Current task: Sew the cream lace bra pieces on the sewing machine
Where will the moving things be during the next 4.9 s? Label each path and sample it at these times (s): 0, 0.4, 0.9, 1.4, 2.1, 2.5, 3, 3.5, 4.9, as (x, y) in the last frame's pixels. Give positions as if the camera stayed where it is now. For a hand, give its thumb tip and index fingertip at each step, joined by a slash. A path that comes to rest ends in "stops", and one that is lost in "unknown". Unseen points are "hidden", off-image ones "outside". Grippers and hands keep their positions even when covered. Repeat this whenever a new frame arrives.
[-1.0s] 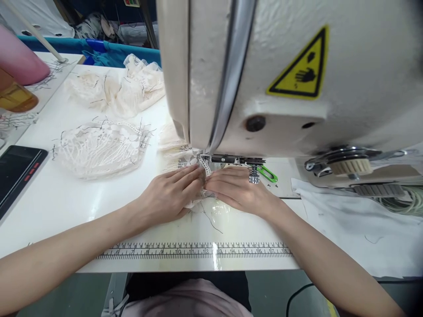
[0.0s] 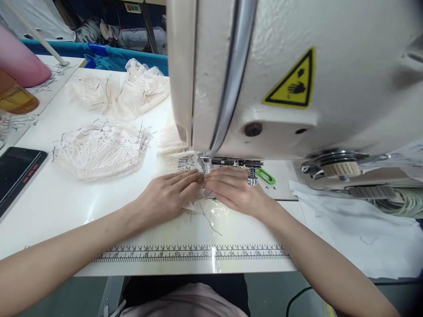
cream lace bra piece: (192, 173) (187, 170) (188, 171) (190, 170) (187, 166) (182, 162) (179, 158) stops
left hand: (194, 192)/(201, 185) (178, 185)/(196, 180) (186, 185)/(197, 174) (196, 190)/(206, 173) (195, 185)/(210, 173) (187, 181)/(201, 171) (192, 183)/(201, 170) (191, 182)/(199, 169) (189, 184)/(204, 174)
right hand: (211, 187)/(205, 190) (207, 186)/(200, 189) (210, 182)/(201, 186) (215, 176)/(208, 174) (217, 169)/(210, 170) (218, 174)/(204, 175) (212, 178)/(203, 182) (211, 179)/(201, 184) (216, 176)/(206, 178)

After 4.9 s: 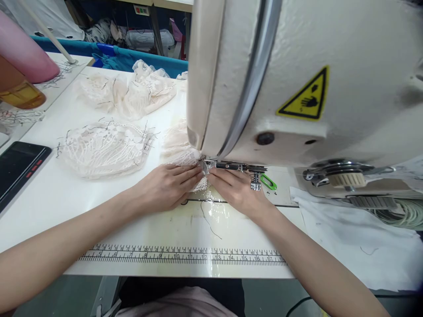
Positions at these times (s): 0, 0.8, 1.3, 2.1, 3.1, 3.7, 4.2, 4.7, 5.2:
cream lace bra piece: (184, 159) (182, 156) (182, 151) (180, 150) (178, 152) (177, 149) (178, 148) (180, 152) (180, 152)
left hand: (192, 186)/(206, 177) (191, 184)/(207, 177) (197, 183)/(207, 172) (199, 183)/(207, 170) (201, 182)/(204, 171) (202, 180)/(202, 167) (201, 179)/(204, 166) (235, 313)/(247, 248) (160, 180)/(175, 176)
right hand: (218, 179)/(208, 180) (212, 181)/(203, 183) (216, 179)/(205, 179) (221, 172)/(210, 172) (207, 186)/(205, 174) (204, 184)/(205, 171) (210, 179)/(207, 169) (218, 168)/(215, 166) (217, 174)/(214, 169)

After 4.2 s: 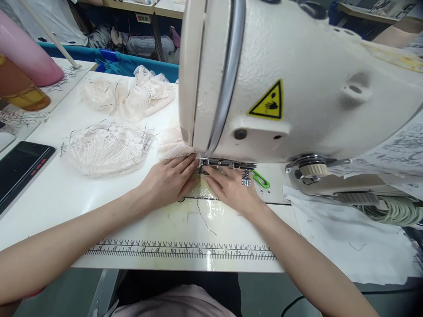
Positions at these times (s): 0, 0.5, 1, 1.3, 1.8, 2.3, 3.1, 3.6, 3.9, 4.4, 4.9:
cream lace bra piece: (106, 149) (106, 149) (106, 149) (113, 147) (186, 189) (193, 219) (189, 195) (186, 189) (186, 189) (186, 188) (189, 187)
left hand: (198, 177)/(200, 165) (228, 303)/(241, 242) (158, 176)/(173, 173) (128, 144)/(127, 148) (171, 186)/(183, 197) (203, 194)/(205, 193) (191, 191)/(203, 177) (194, 181)/(205, 169) (194, 182)/(207, 170) (195, 182)/(209, 170) (192, 187)/(205, 180)
right hand: (206, 178)/(204, 168) (214, 167)/(211, 165) (212, 172)/(210, 168) (213, 171)/(210, 169) (214, 170)/(210, 167) (211, 188)/(201, 191) (220, 179)/(206, 179) (212, 177)/(204, 179) (212, 177)/(204, 177) (213, 178)/(204, 177) (218, 177)/(206, 176)

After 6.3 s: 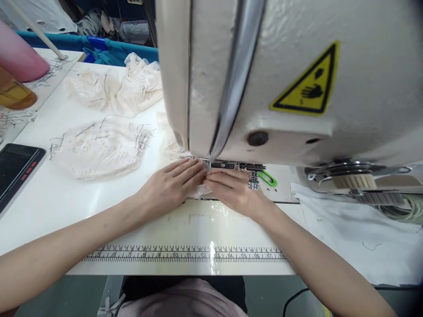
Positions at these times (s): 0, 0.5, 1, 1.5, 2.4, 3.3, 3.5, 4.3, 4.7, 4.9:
cream lace bra piece: (187, 169) (187, 167) (186, 167) (186, 164) (183, 159) (184, 159) (184, 160) (185, 162) (185, 162) (187, 167)
left hand: (194, 182)/(206, 172) (188, 182)/(204, 171) (197, 187)/(206, 170) (196, 184)/(206, 170) (188, 183)/(201, 170) (193, 186)/(198, 168) (194, 188)/(200, 169) (193, 182)/(200, 177) (189, 177)/(192, 177) (189, 182)/(193, 178)
right hand: (211, 185)/(203, 188) (210, 184)/(203, 188) (211, 182)/(205, 184) (213, 180)/(206, 181) (213, 179)/(199, 178) (213, 179)/(206, 178) (215, 177)/(207, 176) (217, 175)/(205, 172) (213, 178)/(202, 176) (211, 180)/(204, 181)

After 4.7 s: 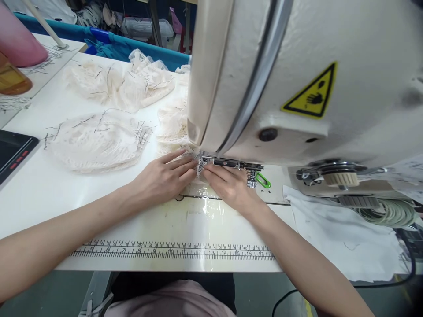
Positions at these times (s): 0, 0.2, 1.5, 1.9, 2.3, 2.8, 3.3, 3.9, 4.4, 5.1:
cream lace bra piece: (186, 160) (187, 165) (187, 173) (189, 172) (187, 171) (190, 167) (184, 161) (182, 155) (182, 152) (181, 149)
left hand: (189, 174)/(192, 175) (189, 180)/(193, 176) (184, 186)/(203, 171) (189, 187)/(203, 168) (194, 188)/(205, 167) (192, 189)/(206, 169) (195, 185)/(202, 178) (193, 178)/(194, 174) (193, 174)/(196, 168) (194, 176)/(204, 167)
right hand: (212, 177)/(201, 175) (209, 179)/(203, 180) (196, 194)/(195, 198) (202, 189)/(199, 196) (207, 186)/(201, 191) (213, 181)/(208, 184) (209, 184)/(202, 185) (208, 179)/(201, 183) (209, 177)/(201, 178) (210, 168)/(207, 171)

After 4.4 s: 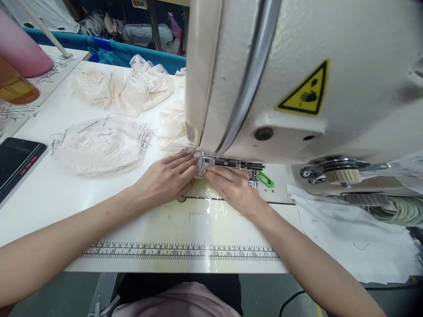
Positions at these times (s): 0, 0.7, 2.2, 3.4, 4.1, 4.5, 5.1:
cream lace bra piece: (183, 153) (182, 151) (179, 147) (177, 144) stops
cream lace bra piece: (102, 144) (102, 144) (102, 144) (100, 147) outside (185, 210) (192, 198)
left hand: (195, 175)/(198, 169) (196, 177)/(205, 168) (199, 176)/(202, 162) (115, 148)/(120, 153) (78, 147)/(90, 136) (184, 171)/(183, 176) (206, 188)/(210, 171)
right hand: (211, 177)/(203, 179) (212, 168)/(208, 172) (209, 177)/(205, 166) (215, 173)/(216, 166) (217, 169)/(213, 166) (224, 163)/(221, 164) (218, 173)/(207, 169)

